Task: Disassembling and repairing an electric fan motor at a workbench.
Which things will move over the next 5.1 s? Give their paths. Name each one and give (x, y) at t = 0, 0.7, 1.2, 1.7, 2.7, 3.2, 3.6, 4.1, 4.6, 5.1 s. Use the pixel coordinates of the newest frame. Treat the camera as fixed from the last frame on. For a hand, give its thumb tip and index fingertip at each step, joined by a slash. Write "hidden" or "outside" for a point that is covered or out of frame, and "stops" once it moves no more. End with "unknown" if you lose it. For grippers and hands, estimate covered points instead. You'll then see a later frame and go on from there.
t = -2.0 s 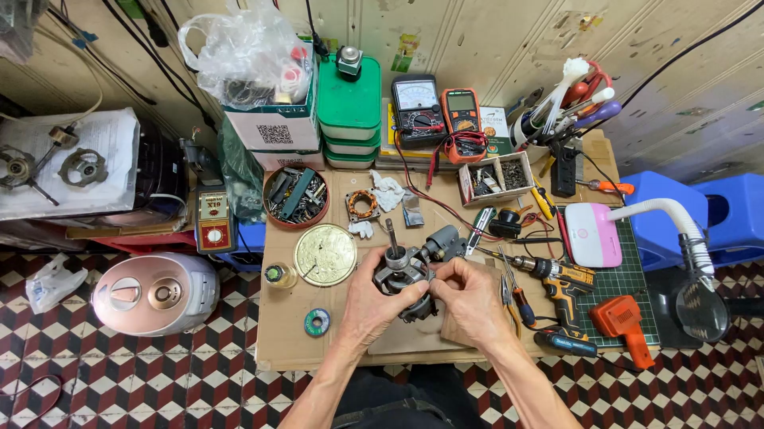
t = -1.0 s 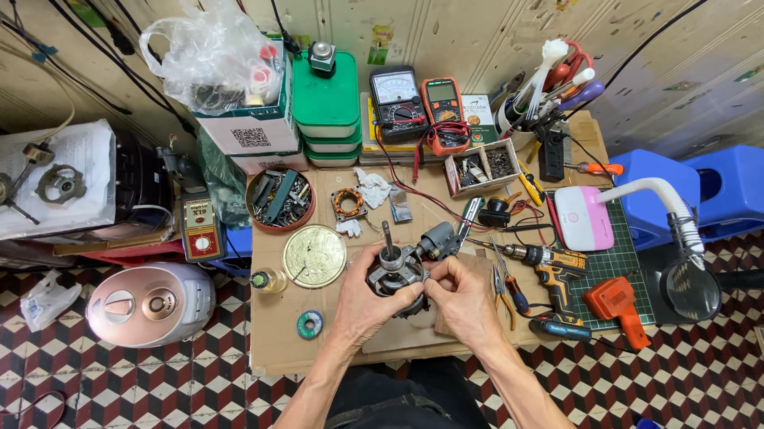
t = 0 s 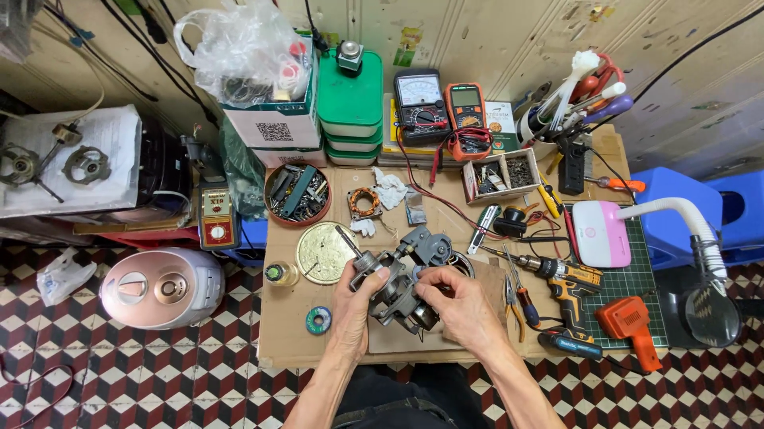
fan rotor shaft with housing and grey bracket: (376, 278) (184, 270) (203, 269) (349, 243) (371, 258) (369, 263) (336, 238) (362, 252) (374, 257) (362, 301)
round metal motor end cover with bearing: (407, 306) (304, 284) (335, 287) (402, 289) (418, 296) (424, 299) (450, 326) (483, 330) (476, 335) (494, 332)
left hand: (382, 273)/(378, 264) (266, 275)/(252, 260) (274, 276)/(281, 260) (369, 259)/(365, 240) (382, 255)/(385, 246) (386, 257)/(392, 246) (352, 237)/(358, 228) (336, 257)/(347, 254) (348, 267)/(351, 260) (339, 298)/(345, 299)
right hand: (420, 289)/(417, 286) (368, 261)/(372, 256) (379, 244)/(362, 249) (399, 292)/(402, 265) (431, 293)/(427, 282) (437, 290)/(425, 291) (476, 304)/(447, 307) (538, 322)/(501, 312) (527, 335)/(482, 302) (542, 350)/(498, 298)

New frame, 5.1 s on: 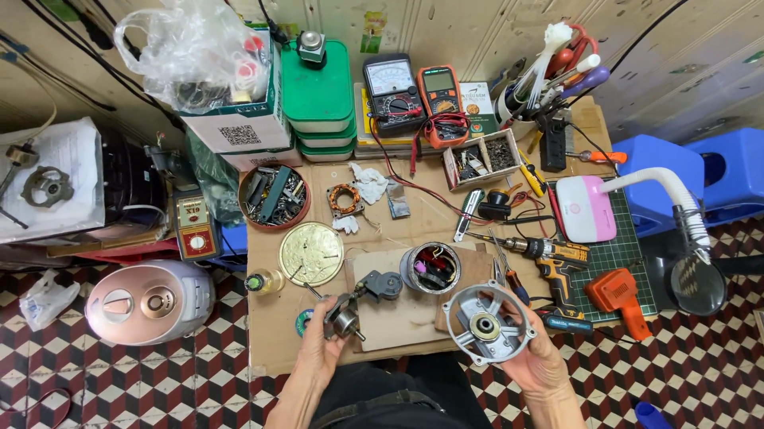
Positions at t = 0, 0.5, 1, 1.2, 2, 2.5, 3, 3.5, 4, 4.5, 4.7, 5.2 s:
fan rotor shaft with housing and grey bracket: (344, 317) (370, 305) (382, 287) stops
round metal motor end cover with bearing: (486, 325) (489, 327) (476, 320) (472, 323) (468, 308) (472, 310) (473, 310) (438, 305) (415, 301) stops
small metal washer: (485, 325) (486, 328) (475, 321) (471, 323) (466, 305) (471, 310) (474, 309) (531, 290) (514, 289) (508, 287) (503, 289) (500, 292)
left hand: (329, 302)/(335, 302) (365, 299)/(368, 296) (374, 327)/(376, 334) (407, 322)/(418, 307) (455, 336)/(434, 290) (461, 346)/(439, 296) (462, 344)/(442, 294) (429, 330)/(409, 293) (405, 327)/(388, 289) stops
right hand: (534, 340)/(488, 289) (535, 340)/(499, 297) (525, 334)/(485, 284) (526, 343)/(484, 282) (505, 326)/(513, 290) (473, 327)/(479, 303) (480, 320)/(482, 302) (543, 294)/(526, 289) (529, 292)/(509, 285) (527, 288)/(504, 281) (519, 292)/(506, 290) (519, 290)/(499, 290)

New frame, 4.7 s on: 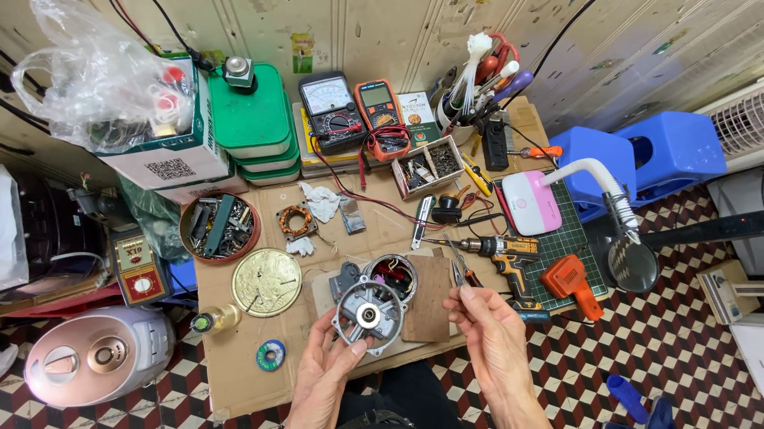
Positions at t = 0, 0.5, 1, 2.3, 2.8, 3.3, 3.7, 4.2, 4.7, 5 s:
round metal motor end cover with bearing: (369, 316) (370, 318) (370, 319) (310, 363) (296, 349) (264, 353) (270, 333) (336, 310) (369, 300) (376, 297)
small metal washer: (457, 292) (456, 295) (453, 292) (284, 262) hidden hidden hidden hidden hidden hidden
left hand: (361, 344)/(344, 309) (362, 345)/(345, 312) (362, 346)/(348, 312) (308, 384)/(293, 384) (294, 370)/(276, 367) (263, 382)/(246, 371) (270, 366)/(244, 340) (333, 351)/(303, 307) (354, 333)/(338, 289) (358, 327)/(349, 289)
right hand: (472, 292)/(461, 292) (472, 291)/(455, 293) (477, 288)/(454, 292) (285, 258)/(289, 257) (297, 250)/(290, 255) (333, 243)/(338, 259) (308, 252)/(304, 256) (353, 299)/(358, 264) (375, 315)/(390, 263) (417, 302)/(416, 267)

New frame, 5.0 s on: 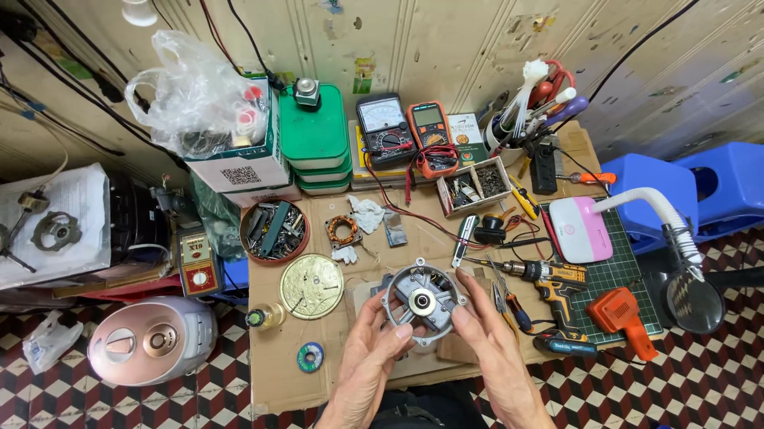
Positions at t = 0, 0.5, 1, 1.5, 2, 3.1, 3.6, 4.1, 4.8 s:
round metal motor end cover with bearing: (423, 302) (420, 295) (433, 302) (442, 308) (444, 311) (444, 312) (447, 311) (445, 313) (440, 314)
left hand: (405, 327)/(395, 291) (398, 316)/(401, 293) (417, 328)/(408, 295) (439, 350)/(411, 302) (440, 350)/(412, 302) (444, 352)/(413, 305) (436, 328)/(425, 294) stops
right hand: (464, 309)/(462, 277) (478, 303)/(465, 279) (489, 302)/(468, 281) (457, 321)/(451, 297) (455, 320)/(458, 291) (453, 323)/(460, 288) (460, 322)/(462, 285) (458, 327)/(460, 289) (452, 328)/(455, 291)

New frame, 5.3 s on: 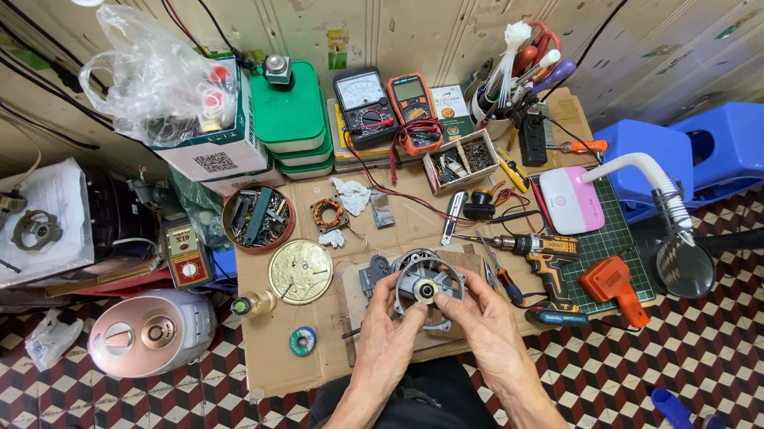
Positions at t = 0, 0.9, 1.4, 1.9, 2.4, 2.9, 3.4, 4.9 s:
round metal motor end cover with bearing: (427, 291) (427, 290) (430, 293) (424, 292) (450, 310) (453, 297) stops
left hand: (423, 304)/(410, 274) (420, 302)/(410, 273) (423, 304)/(409, 276) (417, 304)/(407, 275) (411, 283)/(398, 264) (436, 294)/(432, 266) (444, 298)/(441, 265) (442, 298)/(435, 271)
right hand: (440, 300)/(441, 271) (435, 302)/(441, 269) (437, 302)/(442, 270) (441, 299)/(438, 272) (465, 290)/(441, 274) (485, 283)/(483, 260) (469, 297)/(458, 274) (468, 292)/(455, 272)

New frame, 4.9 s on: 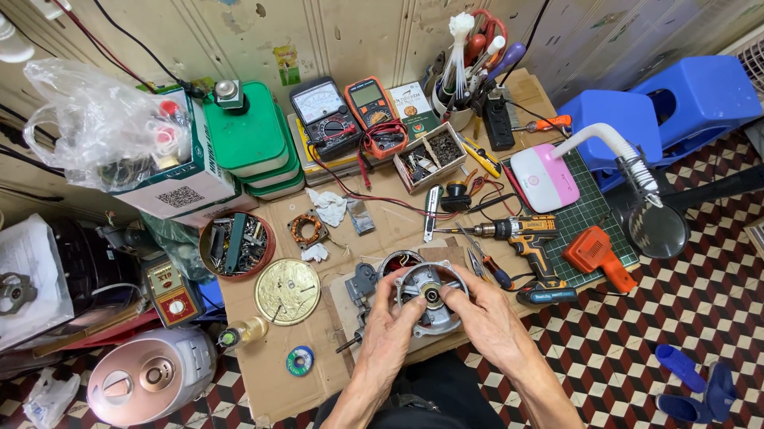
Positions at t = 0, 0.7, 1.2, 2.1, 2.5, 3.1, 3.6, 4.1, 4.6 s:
round metal motor end cover with bearing: (432, 298) (370, 282) (345, 297) (373, 300) (387, 297) (404, 301) (397, 301) (401, 305) (404, 301)
left hand: (421, 300)/(413, 273) (362, 290)/(364, 275) (322, 296)/(367, 283) (362, 302)/(400, 286) (367, 307)/(413, 307) (392, 320)/(369, 284) (385, 316)/(368, 284) (374, 315)/(364, 284) (380, 315)/(371, 285)
right hand: (446, 289)/(432, 271) (505, 247)/(495, 228) (494, 279)/(474, 281) (376, 341)/(389, 264) (391, 328)/(409, 267) (408, 339)/(429, 277) (404, 344)/(419, 281) (400, 362)/(448, 281) (402, 361)/(446, 283)

